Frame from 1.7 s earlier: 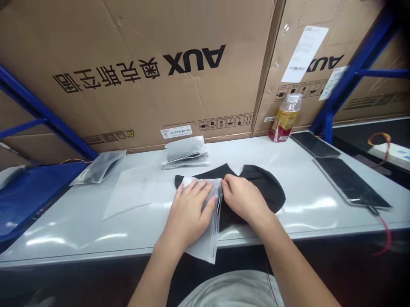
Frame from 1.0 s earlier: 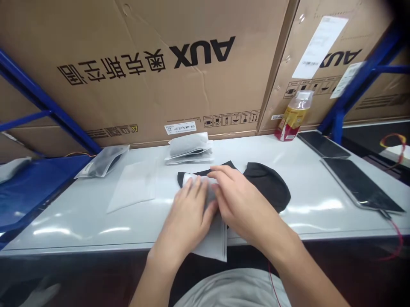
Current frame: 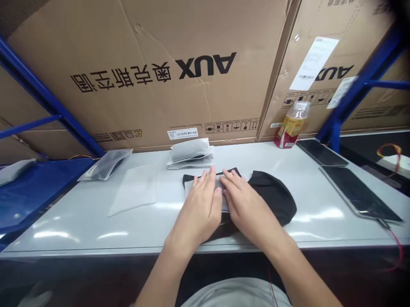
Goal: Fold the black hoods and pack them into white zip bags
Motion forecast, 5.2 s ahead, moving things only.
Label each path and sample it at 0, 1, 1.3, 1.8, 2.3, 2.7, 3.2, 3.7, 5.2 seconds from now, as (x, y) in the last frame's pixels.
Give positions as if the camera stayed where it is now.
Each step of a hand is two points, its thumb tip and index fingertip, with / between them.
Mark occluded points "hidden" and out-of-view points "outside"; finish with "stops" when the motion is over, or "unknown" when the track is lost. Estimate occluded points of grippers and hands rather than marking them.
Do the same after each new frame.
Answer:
white zip bag with a black hood inside: (217, 194) (217, 197) (219, 197) (219, 191) (189, 124) (192, 144) stops
black hood: (253, 194) (253, 194) (253, 194) (253, 194) (253, 194) (253, 194) (242, 202) (233, 211) (234, 213)
left hand: (220, 192)/(220, 173) (231, 230)/(238, 203) (217, 207)/(230, 193) (225, 203)/(233, 187) (186, 133)/(193, 124) (215, 172)/(215, 150) (226, 236)/(237, 208) (199, 183)/(203, 178) (200, 249)/(211, 231)
right hand: (229, 194)/(218, 180) (248, 196)/(239, 181) (251, 208)/(235, 191) (251, 202)/(234, 191) (245, 207)/(234, 195) (257, 194)/(246, 183) (269, 189)/(262, 190) (240, 174)/(236, 172) (273, 253)/(253, 226)

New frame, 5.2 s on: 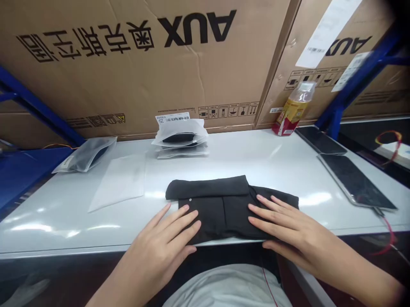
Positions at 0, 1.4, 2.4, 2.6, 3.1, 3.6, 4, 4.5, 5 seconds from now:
black hood: (227, 209) (223, 193) (226, 189) (227, 185) (217, 189) (201, 192) (207, 193) (215, 198) (210, 197)
white zip bag: (119, 182) (119, 182) (119, 182) (119, 182) (119, 182) (119, 182) (119, 182) (119, 182) (135, 193)
left hand: (190, 247)/(203, 227) (250, 214)/(240, 186) (241, 221)/(237, 192) (229, 218)/(233, 194) (215, 191)/(214, 171) (230, 191)/(227, 169) (207, 201)/(207, 177) (203, 201)/(198, 174) (148, 199)/(139, 212)
right hand: (268, 248)/(248, 221) (252, 185)/(247, 175) (247, 190)/(253, 186) (241, 186)/(250, 183) (228, 177)/(217, 173) (210, 178)/(210, 157) (210, 194)/(206, 175) (233, 192)/(231, 171) (235, 192)/(236, 170)

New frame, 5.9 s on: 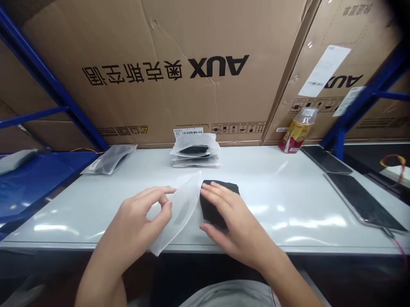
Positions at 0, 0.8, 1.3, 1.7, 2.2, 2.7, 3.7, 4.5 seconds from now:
black hood: (220, 203) (214, 215) (212, 210) (211, 214) (204, 215) (207, 205) (201, 190) (207, 221)
white zip bag: (174, 209) (186, 217) (192, 199) (194, 208) (199, 205) (197, 203) (199, 189) (207, 227)
left hand: (170, 203)/(165, 216) (195, 199)/(194, 212) (198, 205)/(195, 221) (197, 208)/(204, 194) (201, 216)/(207, 195) (191, 213)/(212, 199) (203, 205)/(216, 194) (221, 206)/(210, 192)
right hand: (206, 226)/(202, 198) (235, 242)/(205, 208) (210, 219)/(196, 202) (227, 233)/(211, 200) (220, 219)/(200, 192) (223, 202)/(214, 204) (232, 197)/(222, 203) (229, 230)/(225, 211)

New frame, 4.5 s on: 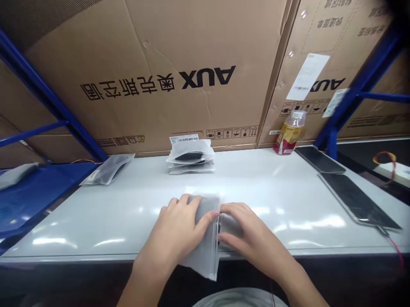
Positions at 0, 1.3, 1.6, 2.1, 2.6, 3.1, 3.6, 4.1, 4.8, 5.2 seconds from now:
black hood: (202, 229) (201, 227) (204, 220) (210, 224) (217, 227) (212, 234) (189, 203) (194, 147) (189, 149) (189, 149)
white zip bag: (200, 235) (200, 234) (202, 229) (209, 223) (214, 227) (212, 237) (189, 201) (193, 144) (188, 146) (188, 146)
left hand: (214, 212)/(205, 199) (215, 206)/(221, 197) (212, 215)/(205, 196) (217, 223)/(220, 197) (214, 221)/(215, 201) (226, 267)/(223, 233) (157, 209)/(184, 191) (199, 157)/(201, 144) (219, 230)/(221, 203) (219, 230)/(220, 203)
right hand: (222, 237)/(218, 217) (227, 278)/(235, 299) (240, 219)/(239, 232) (209, 215)/(208, 196) (219, 214)/(216, 197) (236, 214)/(227, 201) (241, 211)/(232, 195) (229, 229)/(222, 207) (226, 229)/(212, 205) (225, 229)/(212, 205)

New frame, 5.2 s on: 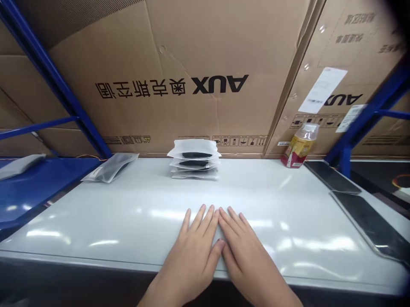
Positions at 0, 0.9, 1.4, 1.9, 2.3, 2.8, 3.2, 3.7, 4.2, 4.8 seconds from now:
black hood: (195, 153) (195, 153) (198, 153) (201, 232) (203, 239) (204, 236) (207, 241) (241, 217) (247, 212) (227, 213)
white zip bag: (194, 150) (194, 150) (198, 150) (202, 232) (203, 250) (201, 248) (207, 248) (215, 238) (152, 213) (144, 214)
left hand: (221, 245)/(224, 214) (224, 238)/(222, 211) (177, 157)/(184, 151) (218, 268)/(210, 280) (215, 228)/(213, 204) (214, 227)/(212, 204) (215, 228)/(216, 204) (206, 222)/(200, 198) (155, 202)/(153, 190) (208, 232)/(207, 210)
right hand: (227, 243)/(214, 216) (227, 237)/(218, 212) (223, 236)/(218, 212) (227, 236)/(218, 213) (232, 211)/(227, 217) (239, 297)/outside (221, 242)/(220, 237) (243, 213)/(242, 216) (262, 208)/(263, 195) (242, 208)/(233, 203)

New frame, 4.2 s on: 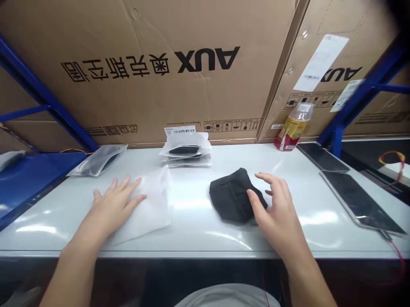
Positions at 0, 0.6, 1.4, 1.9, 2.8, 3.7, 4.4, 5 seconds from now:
white zip bag with a black hood inside: (186, 146) (186, 146) (186, 146) (186, 146) (188, 146) (197, 222) (192, 227) (190, 229)
black hood: (236, 197) (214, 200) (224, 208) (227, 217) (232, 214) stops
white zip bag: (141, 205) (124, 207) stops
left hand: (144, 193)/(143, 181) (198, 219)/(197, 198) (202, 238)/(215, 212) (205, 222)/(201, 187) (187, 165)/(189, 152) (206, 250)/(186, 249) (214, 209)/(209, 195) (209, 200)/(214, 188)
right hand: (251, 193)/(253, 179) (230, 194)/(222, 189) (272, 215)/(263, 206) (262, 219)/(253, 204) (233, 224)/(224, 203) (236, 225)/(223, 205) (223, 199)/(225, 213) (198, 282)/(203, 299)

